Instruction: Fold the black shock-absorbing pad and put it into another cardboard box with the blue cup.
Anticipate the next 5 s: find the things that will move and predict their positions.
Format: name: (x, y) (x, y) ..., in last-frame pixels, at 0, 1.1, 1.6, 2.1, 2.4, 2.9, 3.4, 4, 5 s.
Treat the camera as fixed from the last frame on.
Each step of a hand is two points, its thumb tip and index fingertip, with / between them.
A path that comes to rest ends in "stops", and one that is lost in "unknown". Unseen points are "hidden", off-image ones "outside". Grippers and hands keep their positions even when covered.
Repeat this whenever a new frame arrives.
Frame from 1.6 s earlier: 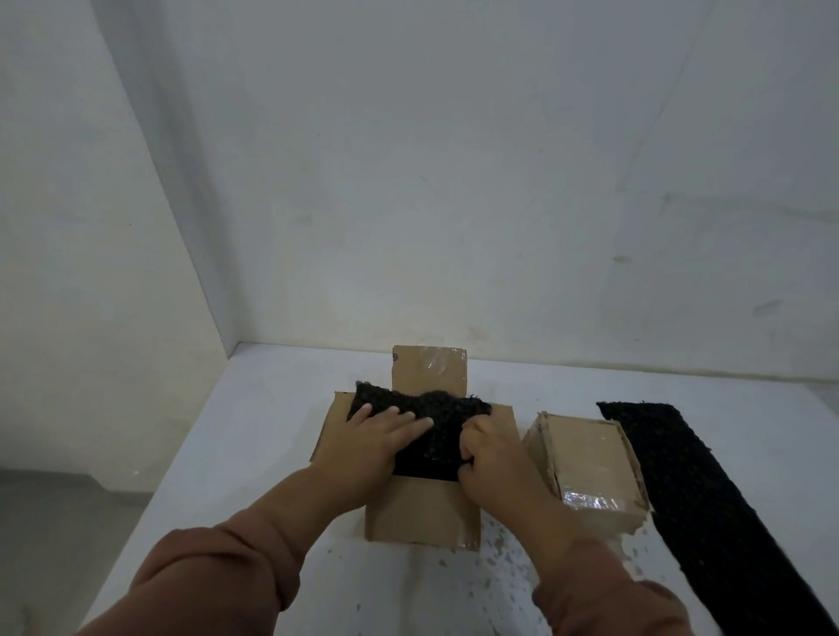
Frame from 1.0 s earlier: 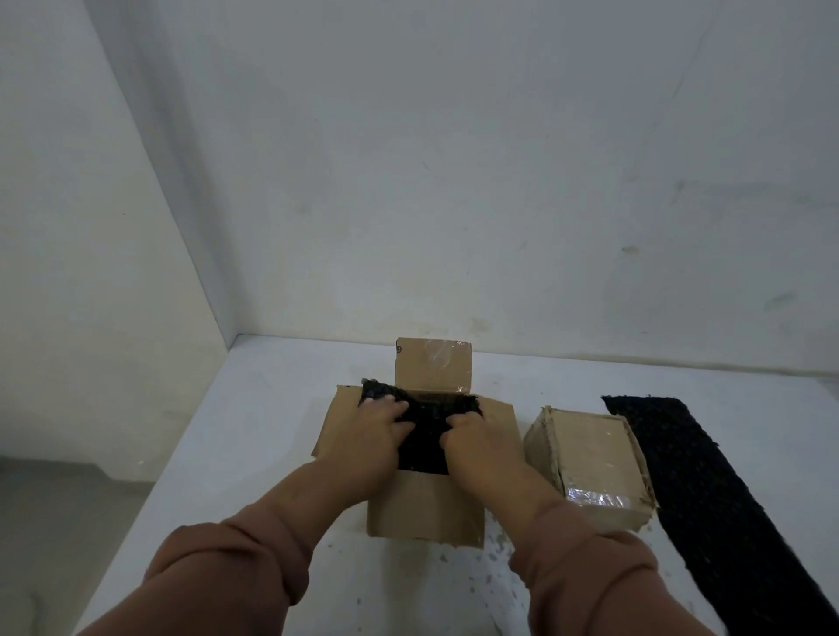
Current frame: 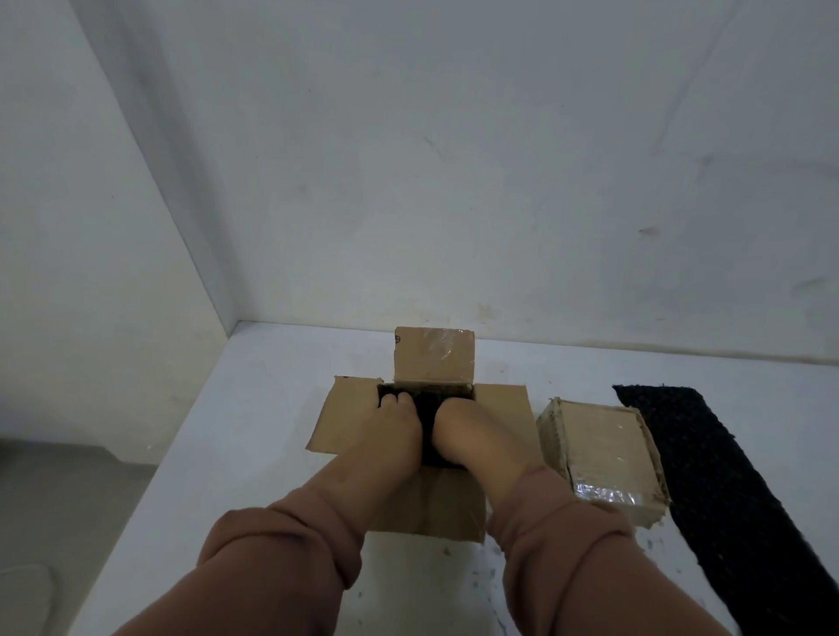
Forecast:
black bubble-wrap pad: (427, 422) (424, 431) (427, 432) (426, 430) (457, 434) (508, 453) (508, 453) (508, 453) hidden
black bubble-wrap pad: (732, 507) (732, 507) (732, 507) (732, 507) (732, 507) (786, 552) (793, 567) (730, 414) (454, 382)
left hand: (406, 426)/(407, 397) (386, 423)/(393, 417) (392, 425)/(412, 404) (397, 419)/(402, 409) (422, 424)/(429, 407) (736, 589)/(755, 588) (774, 525)/(735, 512) (649, 355)/(586, 285) (430, 368)/(434, 346)
right hand: (439, 440)/(442, 426) (449, 435)/(437, 399) (459, 433)/(447, 418) (444, 431)/(443, 403) (470, 421)/(456, 404) (741, 567)/(736, 544) (760, 561)/(745, 568) (768, 366)/(835, 341) (493, 305)/(520, 235)

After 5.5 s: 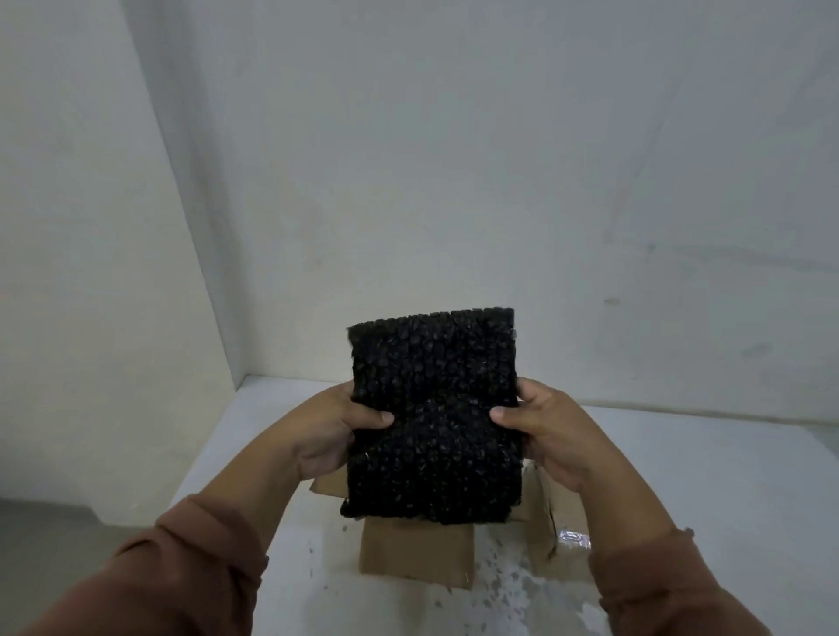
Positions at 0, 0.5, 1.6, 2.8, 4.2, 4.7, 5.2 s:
black bubble-wrap pad: (434, 416) (423, 472) (423, 457) (422, 473) (422, 474) (423, 474) hidden
cardboard box with four flaps: (417, 530) (417, 530) (417, 530) (417, 530) (417, 530) (423, 498) (421, 498)
left hand: (398, 426)/(413, 395) (396, 438)/(407, 418) (380, 479)/(395, 446) (404, 491)/(415, 434) (394, 472)/(391, 422) (351, 455)/(358, 439) (361, 511)/(398, 475)
right hand: (488, 415)/(474, 393) (510, 439)/(488, 441) (459, 463)/(446, 426) (425, 498)/(433, 441) (453, 472)/(459, 430) (491, 477)/(502, 446) (474, 522)/(446, 486)

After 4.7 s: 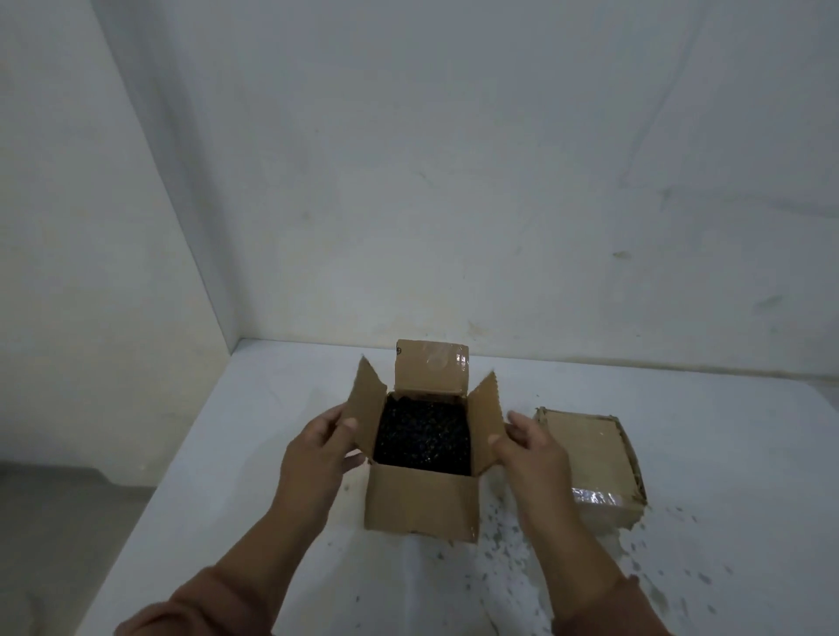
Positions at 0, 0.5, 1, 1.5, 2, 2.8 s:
left hand: (349, 418)/(356, 402) (361, 472)/(398, 436) (384, 433)/(371, 439) (381, 430)/(374, 417) (381, 429)/(403, 421) (393, 431)/(394, 419)
right hand: (493, 437)/(504, 406) (476, 481)/(447, 446) (452, 458)/(473, 452) (455, 386)/(442, 357) (454, 471)/(436, 450) (451, 518)/(447, 472)

